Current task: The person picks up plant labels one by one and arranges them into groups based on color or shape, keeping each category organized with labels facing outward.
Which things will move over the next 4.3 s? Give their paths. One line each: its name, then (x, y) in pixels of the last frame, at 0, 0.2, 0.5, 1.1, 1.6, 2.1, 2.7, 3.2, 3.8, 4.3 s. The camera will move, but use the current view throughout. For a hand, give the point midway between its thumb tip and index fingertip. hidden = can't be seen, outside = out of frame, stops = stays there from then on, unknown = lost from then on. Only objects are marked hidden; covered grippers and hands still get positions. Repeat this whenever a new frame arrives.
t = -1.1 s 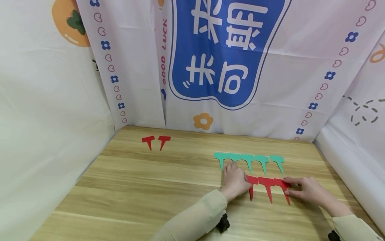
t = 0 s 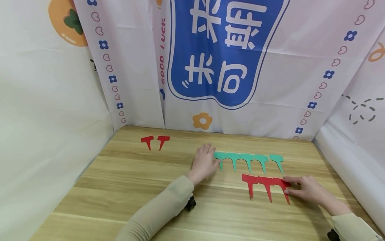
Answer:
left hand: (212, 154) (208, 153) (201, 151) (186, 149) (175, 147) (165, 145) (158, 146) (157, 143) stops

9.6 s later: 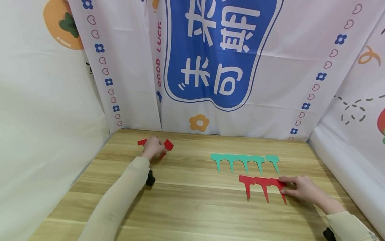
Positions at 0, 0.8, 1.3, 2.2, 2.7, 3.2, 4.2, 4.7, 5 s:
red T-shaped plant label: (167, 147) (175, 153) (184, 157) (204, 165) (213, 171) (223, 174) (228, 178) stops
left hand: (160, 150) (166, 156) (176, 160) (195, 169) (205, 175) (214, 178) (215, 180) (218, 181) (220, 181)

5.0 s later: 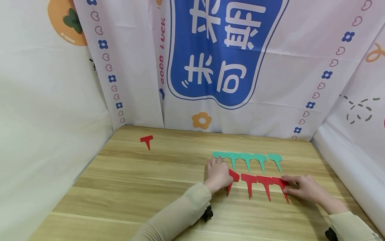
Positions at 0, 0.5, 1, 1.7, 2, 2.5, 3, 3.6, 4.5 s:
left hand: (222, 179) (223, 180) (218, 177) (210, 161) (201, 157) (187, 151) (176, 147) (164, 144) (147, 142)

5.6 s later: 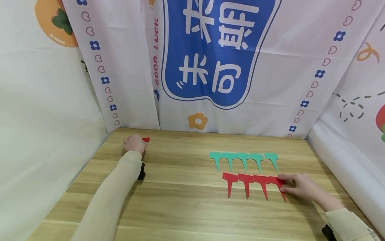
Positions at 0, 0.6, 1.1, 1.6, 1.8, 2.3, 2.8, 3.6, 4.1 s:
red T-shaped plant label: (145, 140) (146, 141) (146, 141) (145, 141) (145, 141) (147, 140) (149, 141) (155, 146) (163, 147)
left hand: (135, 142) (134, 143) (135, 145) (136, 146) (136, 146) (137, 147) (140, 148) (146, 150) (155, 150)

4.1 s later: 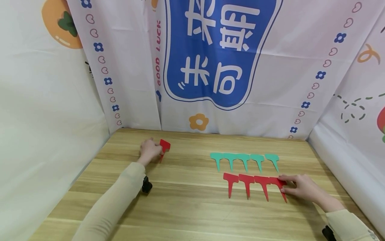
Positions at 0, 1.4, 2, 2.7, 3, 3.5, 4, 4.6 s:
red T-shaped plant label: (164, 147) (188, 160) (198, 166) (208, 174) (210, 175) (214, 177) (216, 178) hidden
left hand: (157, 150) (180, 165) (187, 172) (196, 179) (198, 181) (202, 183) (205, 184) unknown

